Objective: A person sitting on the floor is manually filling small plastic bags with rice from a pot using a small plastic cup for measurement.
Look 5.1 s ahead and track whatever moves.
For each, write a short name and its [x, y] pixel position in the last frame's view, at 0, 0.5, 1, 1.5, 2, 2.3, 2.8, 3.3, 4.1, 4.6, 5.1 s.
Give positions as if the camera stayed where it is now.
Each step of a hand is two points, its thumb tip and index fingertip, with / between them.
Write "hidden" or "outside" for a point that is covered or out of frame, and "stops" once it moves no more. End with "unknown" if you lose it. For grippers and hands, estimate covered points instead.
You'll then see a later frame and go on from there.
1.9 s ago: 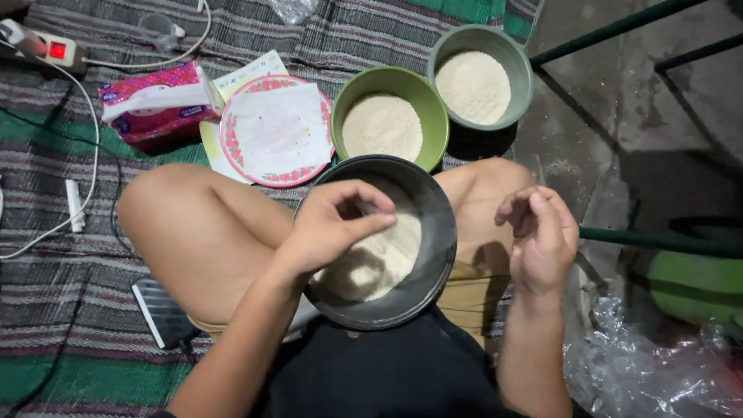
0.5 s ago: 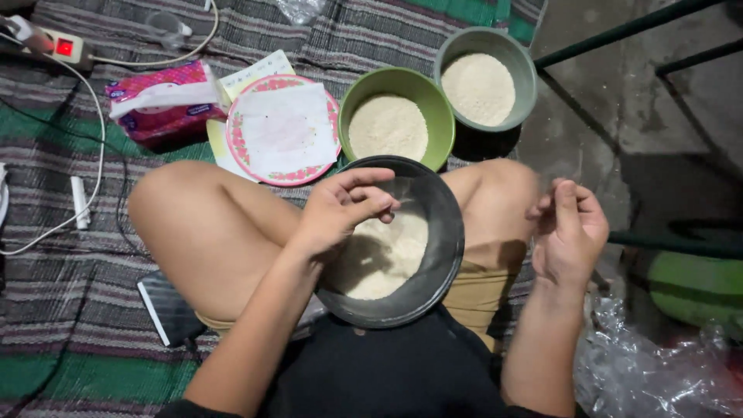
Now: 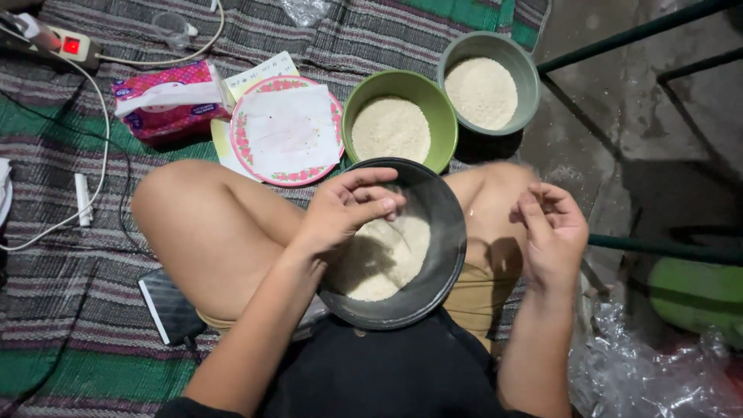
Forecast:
small clear plastic bag: [459, 211] [461, 213] [361, 53] [309, 22] [322, 54] [333, 57] [336, 55] [334, 58] [335, 76] stops
left hand: [392, 205]/[391, 170] [404, 226]/[405, 203] [290, 46]/[285, 18] [290, 34]/[284, 2] [314, 58]/[319, 29] [315, 58]/[310, 50] [336, 52]/[337, 58] [331, 59]/[324, 52] [330, 59]/[324, 49] [343, 77]/[327, 62] [333, 77]/[329, 65]
right hand: [526, 197]/[534, 187] [538, 171]/[545, 161] [421, 80]/[431, 52] [318, 53]/[314, 1] [337, 57]/[337, 54] [355, 50]/[360, 26] [333, 81]/[341, 73] [339, 57]/[344, 49] [332, 73]/[337, 69] [353, 66]/[355, 67] [351, 68]/[341, 61]

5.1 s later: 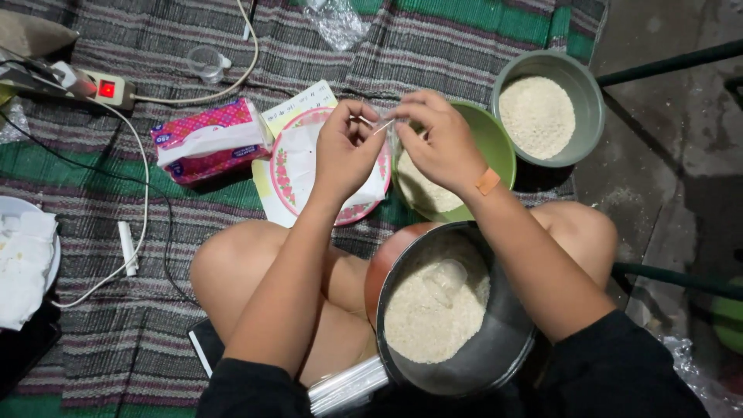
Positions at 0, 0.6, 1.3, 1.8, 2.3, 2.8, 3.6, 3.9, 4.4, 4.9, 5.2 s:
small clear plastic bag: [389, 134] [395, 143] [399, 130] [392, 135] [391, 148] [423, 190] [419, 189] [422, 190] [416, 180] [408, 172] [404, 173]
small clear plastic cup: [446, 280] [446, 280] [446, 280] [446, 280] [446, 280] [452, 295] [464, 290] [502, 266] [455, 152] [453, 162] [443, 161]
left hand: [379, 131]/[375, 120] [393, 144]/[391, 114] [392, 140]/[404, 134] [420, 196]/[401, 91] [399, 166]/[400, 113] [431, 204]/[439, 162] [424, 202]/[431, 161] [425, 204]/[436, 158] [422, 202]/[420, 142] [407, 191]/[407, 134] [399, 186]/[402, 136]
right hand: [402, 128]/[391, 120] [408, 133]/[391, 131] [406, 144]/[400, 132] [408, 156]/[393, 121] [485, 143]/[471, 116] [440, 307]/[446, 282] [447, 317]/[478, 306] [529, 280]/[538, 260] [442, 148]/[464, 140] [441, 164]/[446, 150] [449, 154]/[453, 144]

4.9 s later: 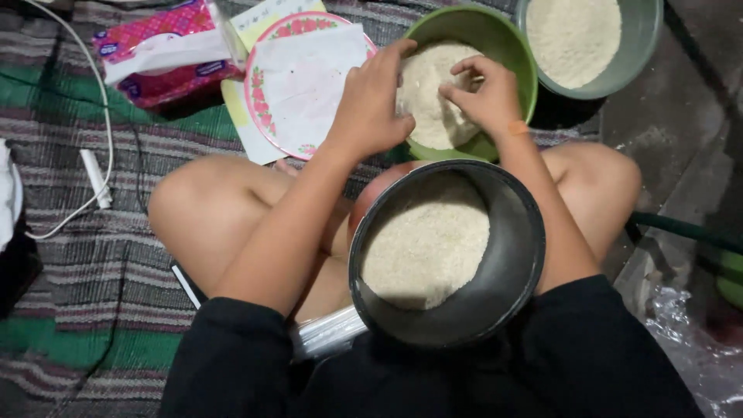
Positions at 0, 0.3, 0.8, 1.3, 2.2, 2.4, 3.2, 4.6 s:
small clear plastic bag: [409, 95] [403, 97] [412, 86] [428, 87] [429, 79] [427, 80] [422, 73] [435, 83]
small clear plastic cup: [460, 91] [449, 89] [463, 88] [479, 60] [457, 62] [457, 61] [460, 90] [500, 51]
left hand: [406, 119]/[411, 45] [397, 114]/[404, 48] [408, 110]/[414, 37] [426, 120]/[432, 40] [443, 107]/[438, 48] [446, 113]/[435, 47] [435, 84]/[437, 19] [446, 105]/[440, 32]
right hand: [447, 92]/[453, 75] [457, 80]/[462, 68] [485, 74]/[488, 61] [492, 66]/[505, 54] [435, 91]/[456, 84] [433, 94]/[459, 87] [448, 103]/[456, 84] [512, 60]/[525, 49]

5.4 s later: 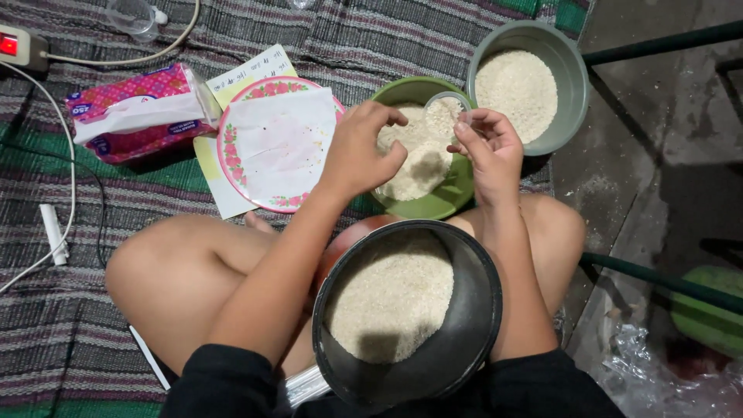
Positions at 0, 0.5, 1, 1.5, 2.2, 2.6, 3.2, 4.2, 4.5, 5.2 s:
small clear plastic bag: [397, 139] [396, 136] [398, 126] [391, 124] [398, 131] [404, 136] [408, 134] [405, 143] [405, 143] [400, 138]
small clear plastic cup: [445, 116] [448, 115] [455, 113] [457, 113] [466, 109] [475, 106] [472, 112] [432, 120] [433, 118] [428, 146]
left hand: [400, 146]/[406, 125] [398, 125]/[396, 122] [396, 128]/[393, 125] [393, 134]/[375, 132] [391, 114]/[391, 112] [406, 127]/[404, 133] [402, 118]/[397, 140] [406, 119]/[397, 146] [406, 118]/[399, 146] [398, 114]/[390, 140]
right hand: [459, 124]/[472, 114] [463, 122]/[476, 111] [469, 122]/[481, 114] [471, 121]/[484, 113] [481, 116]/[492, 114] [498, 115]/[505, 117] [492, 124]/[501, 131] [417, 145]/[448, 131] [417, 144]/[451, 129] [420, 160]/[424, 132]

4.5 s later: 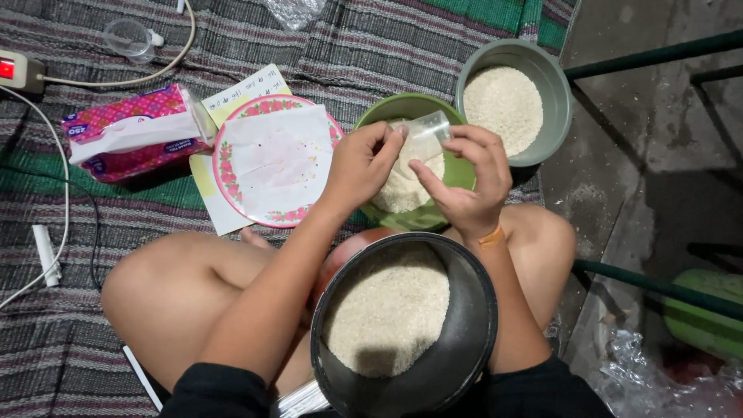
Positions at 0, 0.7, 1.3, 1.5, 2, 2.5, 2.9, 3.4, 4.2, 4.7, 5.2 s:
small clear plastic bag: [401, 157] [395, 152] [397, 151] [396, 154] [400, 157] [401, 158] [403, 156] [403, 156] [396, 163] [401, 172] [403, 165]
small clear plastic cup: [427, 132] [422, 160] [431, 166] [430, 168] [451, 131] [437, 142] [431, 142] [444, 140] [419, 166] [425, 175] [415, 165]
left hand: [401, 133]/[394, 159] [393, 129]/[386, 154] [397, 131]/[385, 155] [395, 131]/[384, 155] [397, 136]/[386, 157] [399, 137]/[389, 159] [400, 136]/[390, 158] [398, 137]/[381, 156] [396, 147]/[381, 166] [406, 158]/[386, 173] [407, 150]/[386, 170]
right hand: [412, 157]/[445, 143] [415, 174]/[417, 146] [416, 167]/[424, 153] [424, 162]/[432, 147] [464, 142]/[483, 131] [429, 156]/[461, 139] [413, 164]/[447, 141] [426, 166]/[456, 143] [397, 184]/[423, 137] [406, 171]/[409, 163] [398, 182]/[410, 145]

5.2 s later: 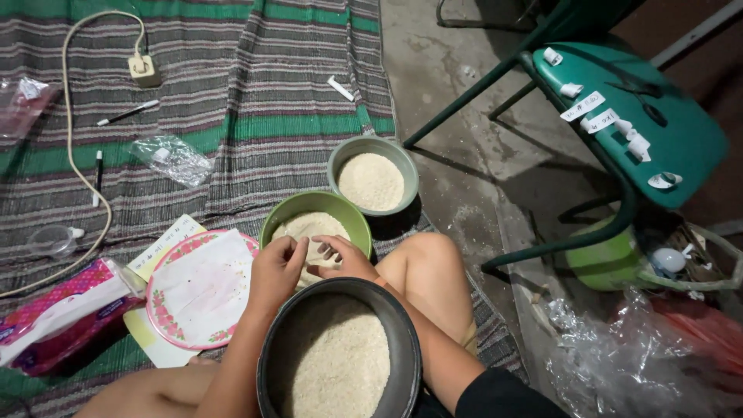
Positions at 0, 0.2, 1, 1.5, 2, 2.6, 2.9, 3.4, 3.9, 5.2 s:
right hand: [315, 272]/[314, 240] [315, 267]/[316, 242] [318, 271]/[316, 260] [329, 258]/[330, 218] [327, 263]/[333, 218] [325, 271]/[322, 240] [326, 271]/[322, 249] [324, 258]/[322, 234] [323, 255]/[315, 235] [325, 238]/[329, 235]

